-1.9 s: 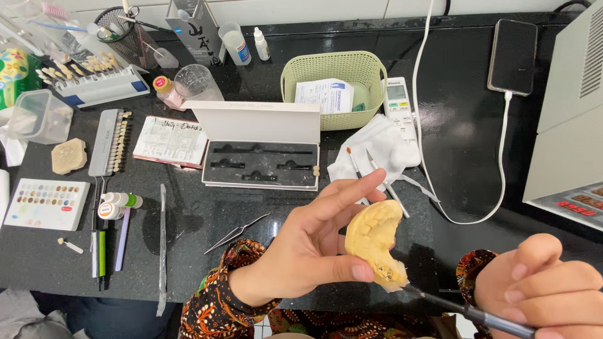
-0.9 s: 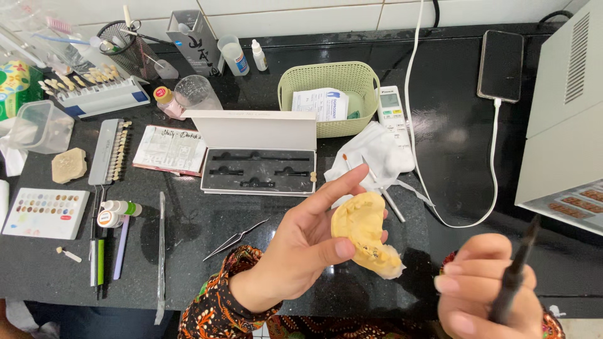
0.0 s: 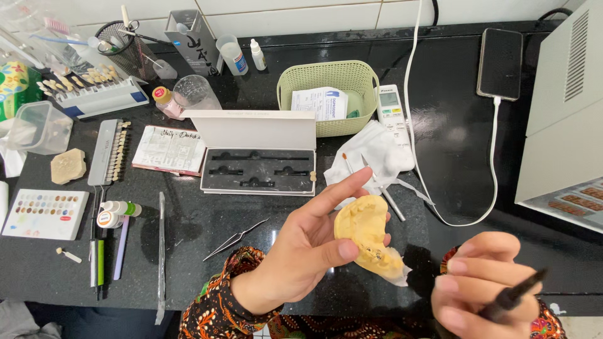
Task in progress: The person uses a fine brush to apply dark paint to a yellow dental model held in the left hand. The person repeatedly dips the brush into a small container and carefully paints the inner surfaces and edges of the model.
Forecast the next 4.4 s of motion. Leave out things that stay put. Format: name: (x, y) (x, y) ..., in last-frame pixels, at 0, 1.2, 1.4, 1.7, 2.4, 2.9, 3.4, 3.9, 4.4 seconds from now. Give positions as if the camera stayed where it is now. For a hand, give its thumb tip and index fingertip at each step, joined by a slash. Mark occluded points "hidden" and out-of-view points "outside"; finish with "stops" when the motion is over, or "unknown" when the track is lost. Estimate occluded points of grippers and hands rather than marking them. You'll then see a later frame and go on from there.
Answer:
yellow dental model: (367, 235) (76, 197) (148, 178) (287, 173) (300, 169) (327, 197) (330, 204) (333, 211) (337, 215)
fine brush with dark grey handle: (510, 298) (241, 31) (347, 47) (457, 135) (480, 155) (464, 264) (458, 266) (462, 270) (473, 257)
left hand: (356, 248)/(368, 175) outside/(45, 139) (86, 202)/(120, 124) (263, 172)/(263, 121) (285, 174)/(282, 123) (316, 203)/(313, 144) (319, 211)/(319, 150) (320, 215)/(325, 154) (321, 216)/(331, 158)
right hand: (441, 297)/(446, 300) (233, 27)/(236, 28) (351, 39)/(342, 43) (456, 130)/(450, 131) (468, 161)/(469, 159) (513, 294)/(509, 269) (497, 284)/(496, 266) (507, 294)/(503, 271) (518, 266)/(503, 246)

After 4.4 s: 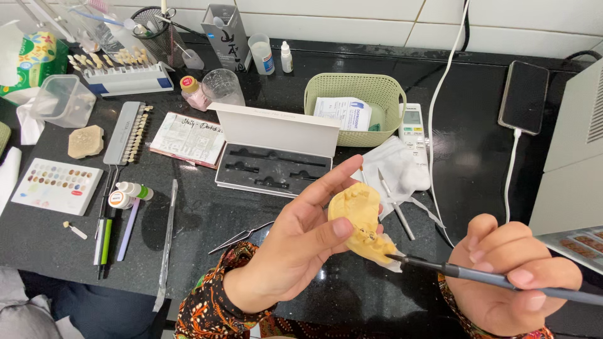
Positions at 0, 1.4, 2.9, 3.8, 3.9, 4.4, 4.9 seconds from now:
yellow dental model: (361, 221) (361, 223) (355, 218) (58, 210) (36, 218) (106, 194) (316, 190)
fine brush with dark grey handle: (490, 279) (457, 306) (436, 304) (243, 66) (236, 64) (332, 28) (490, 171)
left hand: (348, 221)/(358, 164) (358, 246)/(350, 163) (367, 256)/(339, 160) outside outside (79, 242)/(36, 144) (315, 209)/(285, 132)
right hand: (537, 293)/(522, 271) (481, 308)/(484, 319) (483, 300)/(468, 316) (235, 69)/(242, 70) (232, 79)/(242, 79) (335, 24)/(326, 27) (484, 168)/(481, 165)

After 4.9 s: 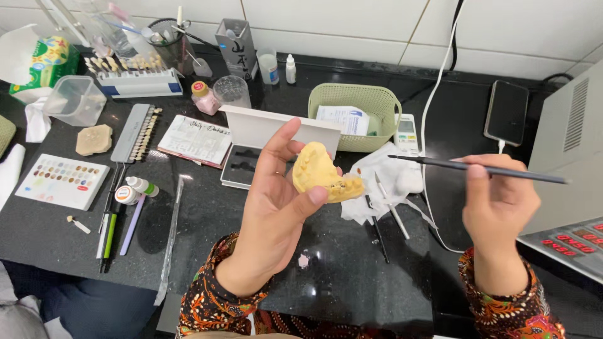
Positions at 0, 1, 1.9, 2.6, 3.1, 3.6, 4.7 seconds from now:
yellow dental model: (323, 176) (344, 198) (355, 206) (358, 208) (359, 210) stops
fine brush with dark grey handle: (479, 169) (466, 283) (450, 284) (442, 287) (450, 289) (466, 278) (470, 286)
left hand: (322, 192)/(296, 124) (349, 227)/(318, 137) (362, 244)/(328, 142) (363, 242)/(334, 146) (364, 245)/(336, 147) (361, 244)/(343, 152) (368, 245)/(344, 152)
right hand: (472, 166)/(470, 164) (516, 286)/(528, 280) (456, 278)/(488, 278) (440, 284)/(480, 286) (447, 286)/(487, 284) (537, 311)/(540, 282) (519, 315)/(535, 297)

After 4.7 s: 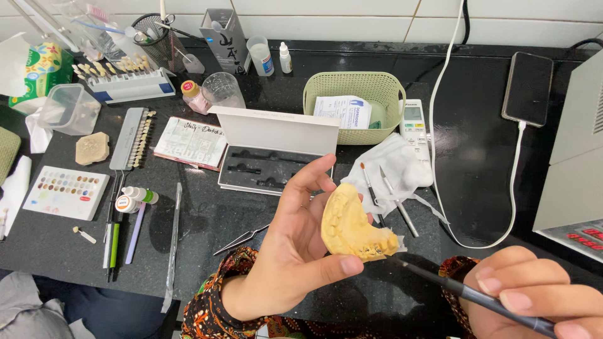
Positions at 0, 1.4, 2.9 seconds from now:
fine brush with dark grey handle: (481, 299) (501, 277) (500, 285)
right hand: (538, 334)/(556, 313) (569, 298)/(559, 265) (587, 307)/(561, 278)

